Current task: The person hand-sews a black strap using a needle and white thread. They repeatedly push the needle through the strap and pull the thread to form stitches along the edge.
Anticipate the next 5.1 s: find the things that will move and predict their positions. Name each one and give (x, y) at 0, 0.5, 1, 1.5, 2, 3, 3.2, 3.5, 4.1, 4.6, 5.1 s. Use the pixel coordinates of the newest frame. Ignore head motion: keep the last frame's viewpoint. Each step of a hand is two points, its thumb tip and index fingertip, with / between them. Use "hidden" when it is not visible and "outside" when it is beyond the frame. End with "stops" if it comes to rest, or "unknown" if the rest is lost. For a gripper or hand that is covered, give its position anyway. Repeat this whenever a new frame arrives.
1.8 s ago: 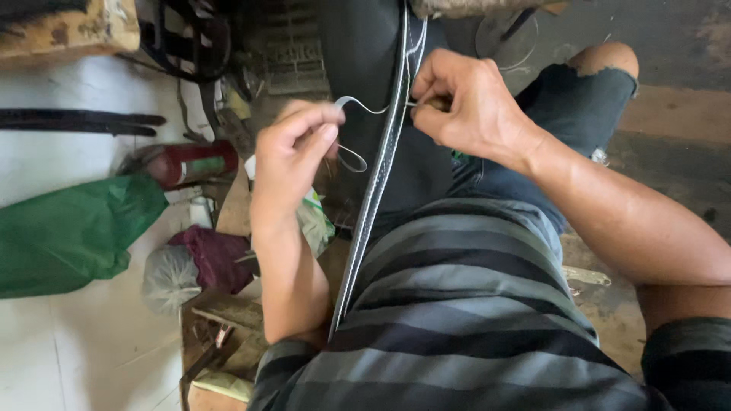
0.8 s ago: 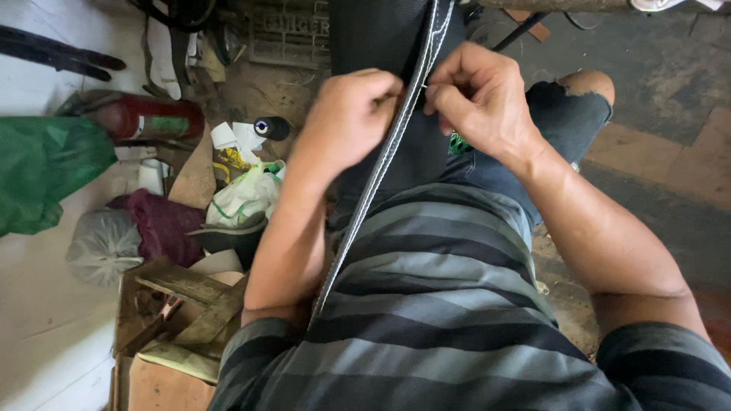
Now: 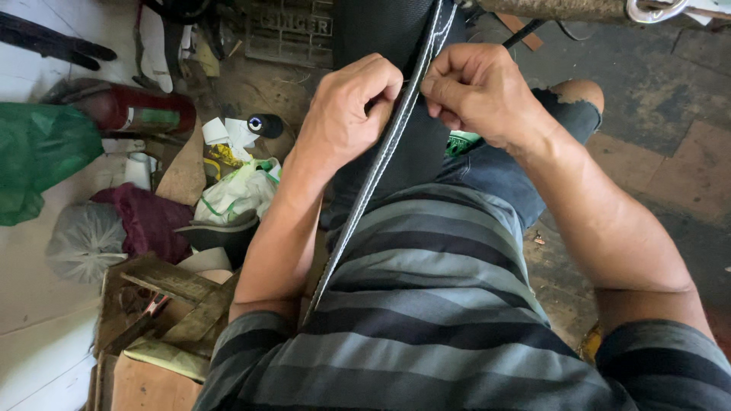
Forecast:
black strap with white stitching: (391, 143) (380, 149) (386, 148) (381, 150) (376, 146) (390, 141) (390, 145) (387, 133) (380, 151) (392, 155) (386, 157)
sewing awl needle with wooden handle: (429, 83) (413, 123) (433, 102) (435, 92) (427, 83) (429, 86) (432, 85) (432, 83) (423, 125) (462, 96) (465, 98)
white thread: (407, 83) (410, 108) (426, 92) (422, 88) (386, 101) (410, 90) (409, 94) (407, 99) (404, 109) (394, 101) (391, 106)
left hand: (379, 98)/(384, 104) (397, 83)/(402, 77) (406, 120)/(419, 95) (407, 122)/(412, 86) (398, 118)/(408, 83) (384, 93)/(390, 96) (392, 96)/(384, 104) (393, 92)/(390, 91) (394, 95)/(403, 87) (364, 116)/(375, 102) (369, 118)/(379, 112)
right hand: (419, 81)/(431, 94) (407, 132)/(407, 118) (431, 105)/(425, 97) (441, 96)/(432, 97) (420, 92)/(427, 90) (420, 89)/(426, 95) (438, 90)/(425, 90) (424, 84)/(422, 81) (416, 131)/(416, 120) (461, 84)/(452, 69) (465, 94)/(453, 68)

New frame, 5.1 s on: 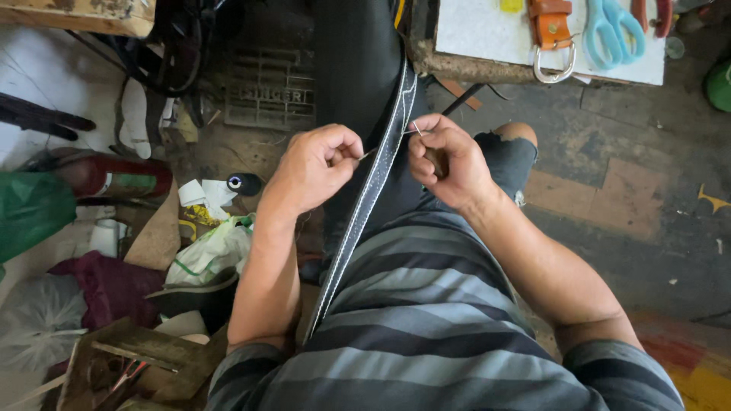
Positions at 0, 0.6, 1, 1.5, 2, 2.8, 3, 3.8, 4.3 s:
sewing awl needle with wooden handle: (426, 144) (428, 138) (406, 153) (406, 146) (397, 124) (406, 134) stops
white thread: (369, 153) (406, 130) (396, 141) (395, 138) (378, 134) (352, 127) (358, 129) (382, 134) (381, 138)
left hand: (352, 163)/(360, 157) (386, 160)/(378, 133) (386, 164)/(382, 136) (387, 164)/(386, 137) (379, 161)/(380, 137) (334, 140)/(331, 112) (378, 140)/(385, 119) (371, 133)/(375, 131) (363, 143)/(372, 137)
right hand: (426, 141)/(414, 122) (427, 132)/(415, 116) (410, 156)/(397, 150) (405, 147)/(394, 142) (390, 137)/(388, 139) (399, 143)/(398, 128) (400, 142)/(398, 131) (400, 141)/(400, 137) (405, 141)/(399, 145)

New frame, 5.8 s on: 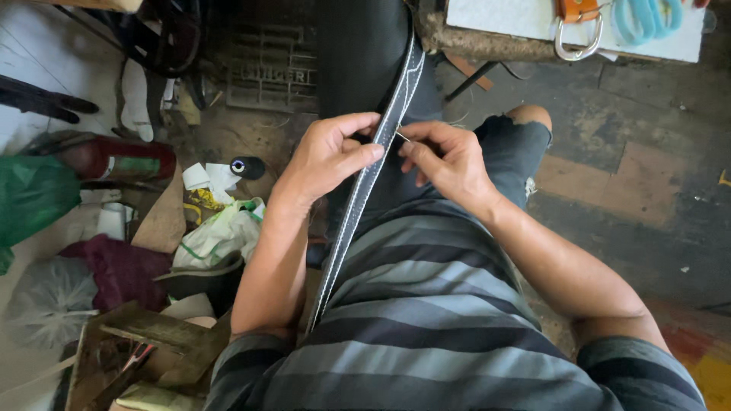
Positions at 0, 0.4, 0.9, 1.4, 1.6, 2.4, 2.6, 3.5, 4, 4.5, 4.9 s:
black strap with white stitching: (362, 186) (364, 183) (360, 182) (359, 184) (360, 184) (361, 184) (355, 185) (370, 179) (370, 175) (373, 173) (377, 174)
sewing awl needle with wooden handle: (408, 140) (409, 135) (404, 141) (416, 144) (420, 139) (413, 132) (397, 126) (404, 127) (402, 125) (411, 129) (413, 139)
white thread: (396, 130) (399, 126) (397, 129) (405, 131) (407, 130) (401, 129) (367, 133) (382, 127) (383, 121) (398, 128) (375, 144)
left hand: (378, 153)/(379, 123) (380, 156)/(383, 121) (375, 150)/(382, 119) (374, 154)/(382, 121) (377, 155)/(383, 121) (380, 155)/(387, 124) (376, 151)/(382, 121) (373, 134)/(377, 124) (364, 134)/(363, 139) (383, 126)/(378, 118) (368, 156)/(370, 134)
right hand: (407, 148)/(398, 134) (408, 138)/(401, 130) (405, 145)/(399, 138) (419, 149)/(417, 143) (418, 140)/(419, 135) (415, 135)/(410, 136) (398, 131)/(398, 124) (402, 131)/(401, 134) (397, 128)/(406, 136) (403, 127)/(405, 128) (410, 149)/(401, 141)

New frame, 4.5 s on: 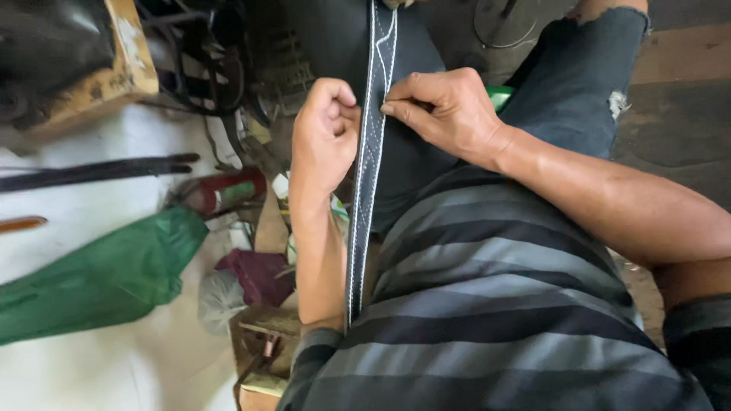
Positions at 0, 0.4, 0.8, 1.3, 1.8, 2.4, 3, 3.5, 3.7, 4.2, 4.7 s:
sewing awl needle with wooden handle: (395, 104) (399, 115) (398, 116) (398, 108) (393, 102) (395, 104) (379, 105) (386, 106) (387, 111) (397, 122) (391, 115)
white thread: (380, 108) (361, 135) (387, 110) (358, 137) (347, 140) (354, 139) (357, 108) (362, 118) (366, 117) (367, 124) (353, 142)
left hand: (365, 111)/(352, 108) (359, 149)/(352, 127) (369, 155)/(362, 112) (378, 149)/(375, 113) (365, 149)/(365, 112) (342, 158)/(345, 157) (341, 117)/(337, 124) (338, 138)/(332, 147) (351, 127)/(345, 119) (358, 156)/(355, 117) (366, 151)/(369, 117)
right hand: (385, 106)/(388, 105) (399, 127)/(385, 122) (401, 120)/(388, 115) (399, 110)/(392, 113) (392, 109)/(393, 108) (395, 115)/(389, 101) (377, 113)/(383, 113) (379, 110)/(389, 114) (382, 112)/(386, 112) (394, 131)/(387, 118) (394, 118)/(387, 117)

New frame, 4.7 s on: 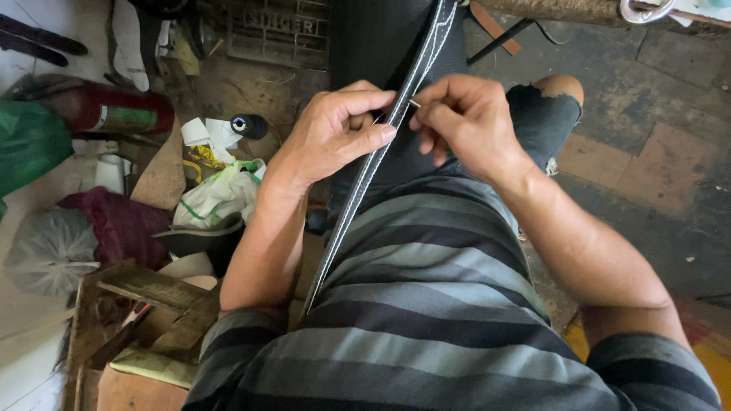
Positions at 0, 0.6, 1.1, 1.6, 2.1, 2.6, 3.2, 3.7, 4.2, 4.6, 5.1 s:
white thread: (379, 116) (367, 110) (378, 106) (395, 99) (403, 98) (400, 110) (368, 116) (397, 101) (391, 108) stops
left hand: (394, 131)/(404, 98) (384, 126)/(393, 94) (366, 115)/(380, 110) (364, 111)/(364, 120) (391, 106)/(383, 92) (391, 135)/(398, 102) (387, 134)/(397, 96) (376, 126)/(391, 100) (373, 121)/(386, 115) (377, 109)/(375, 109) (373, 108)/(379, 98)
right hand: (422, 110)/(416, 107) (410, 102)/(421, 94) (408, 99)/(416, 110) (410, 101)/(416, 108) (417, 100)/(418, 94) (418, 123)/(414, 110) (414, 109)/(416, 111) (406, 110)/(417, 94) (406, 106)/(411, 113) stops

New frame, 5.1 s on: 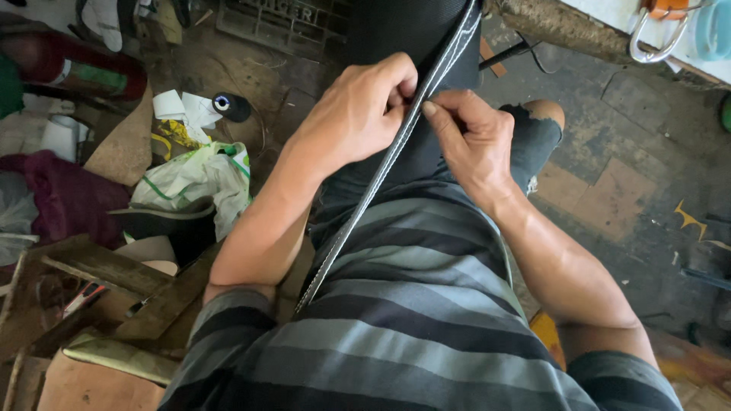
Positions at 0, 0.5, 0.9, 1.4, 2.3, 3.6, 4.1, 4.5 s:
black strap with white stitching: (394, 152) (395, 154) (390, 155) (377, 155) (385, 158) (384, 162) (383, 160) (378, 156)
sewing awl needle with wooden handle: (434, 106) (436, 124) (435, 118) (428, 101) (424, 110) (432, 121) (429, 116) (429, 109)
white thread: (413, 103) (420, 112) (424, 109) (393, 110) (409, 105) (419, 115) (396, 123) (388, 119)
left hand: (395, 103)/(405, 93) (403, 120)/(419, 100) (397, 139)/(408, 98) (401, 133)/(414, 95) (397, 103)/(404, 99) (394, 152)/(407, 106) (398, 153)/(412, 109) (397, 145)/(414, 110)
right hand: (430, 105)/(431, 108) (430, 134)/(430, 119) (437, 124)/(429, 112) (423, 110)/(430, 103) (421, 112)/(424, 119) (429, 128)/(424, 117) (432, 120)/(426, 115) (423, 120)/(432, 114)

